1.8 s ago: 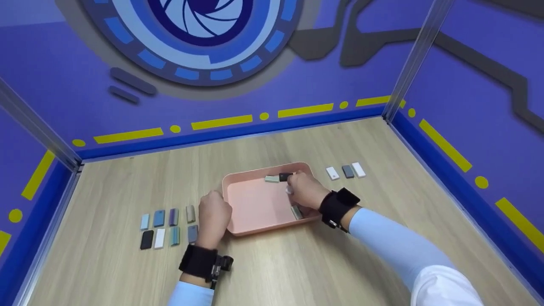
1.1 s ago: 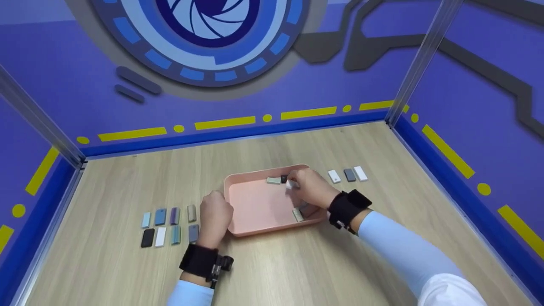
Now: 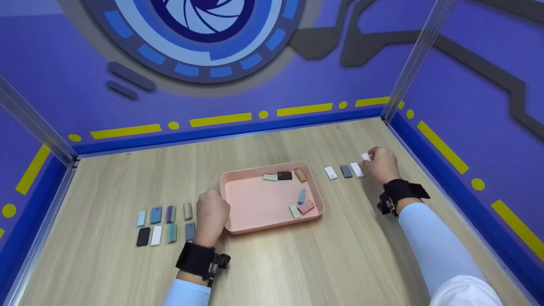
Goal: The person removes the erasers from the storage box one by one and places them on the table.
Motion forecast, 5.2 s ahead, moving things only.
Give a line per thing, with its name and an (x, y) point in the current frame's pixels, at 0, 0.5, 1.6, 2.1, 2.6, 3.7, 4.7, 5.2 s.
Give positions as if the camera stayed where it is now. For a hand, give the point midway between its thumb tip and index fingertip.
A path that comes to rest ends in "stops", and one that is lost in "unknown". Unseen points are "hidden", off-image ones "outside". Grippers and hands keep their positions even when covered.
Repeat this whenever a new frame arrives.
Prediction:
white eraser: (366, 157) (368, 163) hidden (370, 168) stops
teal blue eraser: (302, 196) (302, 196) (302, 196) (302, 196) hidden hidden (368, 153) (374, 160)
right hand: (369, 160) (372, 167) (348, 155) (308, 168) (298, 187) (297, 192) (370, 153) (378, 161)

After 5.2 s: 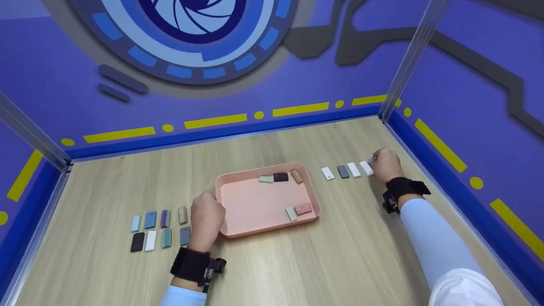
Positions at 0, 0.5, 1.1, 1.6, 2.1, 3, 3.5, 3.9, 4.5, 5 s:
slim pale green eraser: (266, 178) (266, 178) (266, 178) (266, 178) (262, 182) (273, 187) (279, 190) (315, 172) (374, 164) (382, 175)
right hand: (375, 161) (376, 161) (337, 153) (273, 177) (263, 186) (269, 203) (282, 196) (313, 178) (377, 173) (385, 180)

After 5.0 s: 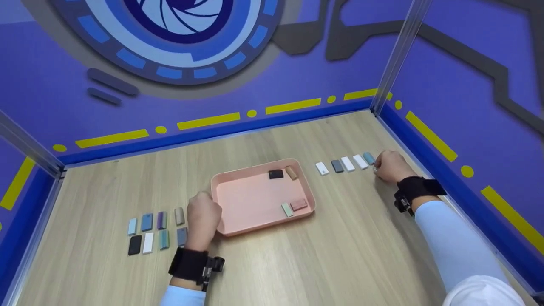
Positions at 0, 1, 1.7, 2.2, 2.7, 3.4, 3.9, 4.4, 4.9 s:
black eraser: (275, 173) (275, 173) (275, 173) (271, 175) (269, 179) (275, 187) (295, 165) (339, 154) (366, 170)
right hand: (378, 173) (373, 166) (286, 171) (276, 180) (275, 182) (280, 192) (297, 173) (341, 160) (370, 174)

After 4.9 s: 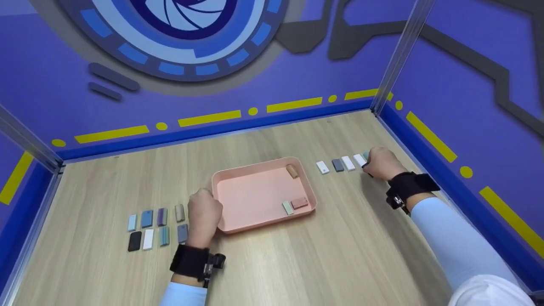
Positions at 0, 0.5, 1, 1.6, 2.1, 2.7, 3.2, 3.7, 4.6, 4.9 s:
tan brown eraser: (292, 171) (292, 171) (292, 171) (292, 171) hidden hidden hidden hidden (288, 171) (307, 163)
right hand: (370, 174) (373, 174) (372, 174) (340, 170) (294, 163) (286, 176) (290, 171) (290, 176) (291, 179) (310, 169)

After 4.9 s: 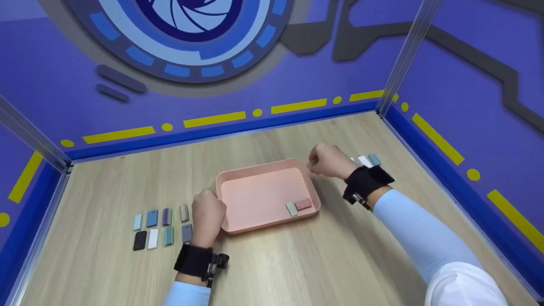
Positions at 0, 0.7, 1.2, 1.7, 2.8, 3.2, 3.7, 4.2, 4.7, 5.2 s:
tan brown eraser: (311, 164) (356, 169) hidden hidden hidden (361, 181) stops
pink eraser: (303, 204) (303, 204) (303, 204) (303, 204) (303, 204) (303, 204) (299, 203) (298, 203) (299, 204) (307, 185)
right hand: (314, 171) (362, 173) (363, 181) (364, 182) (341, 172) (304, 190) (301, 206) (304, 205) (301, 207) (308, 193)

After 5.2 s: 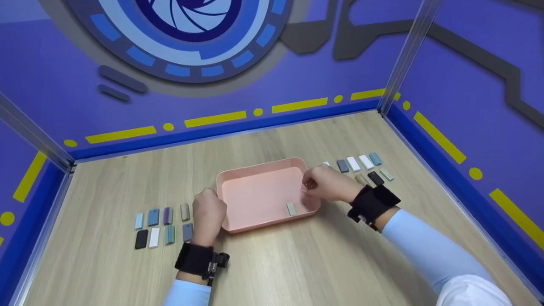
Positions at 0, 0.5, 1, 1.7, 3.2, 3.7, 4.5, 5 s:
pink eraser: (307, 184) (330, 170) (344, 177) (345, 178) (348, 183) (348, 183) (348, 183) hidden
pale green eraser: (292, 208) (292, 208) (292, 208) (292, 208) (292, 208) (291, 206) (290, 204) (311, 177)
right hand: (308, 192) (332, 174) (348, 182) (351, 180) (289, 194) (289, 211) (294, 207) (313, 183)

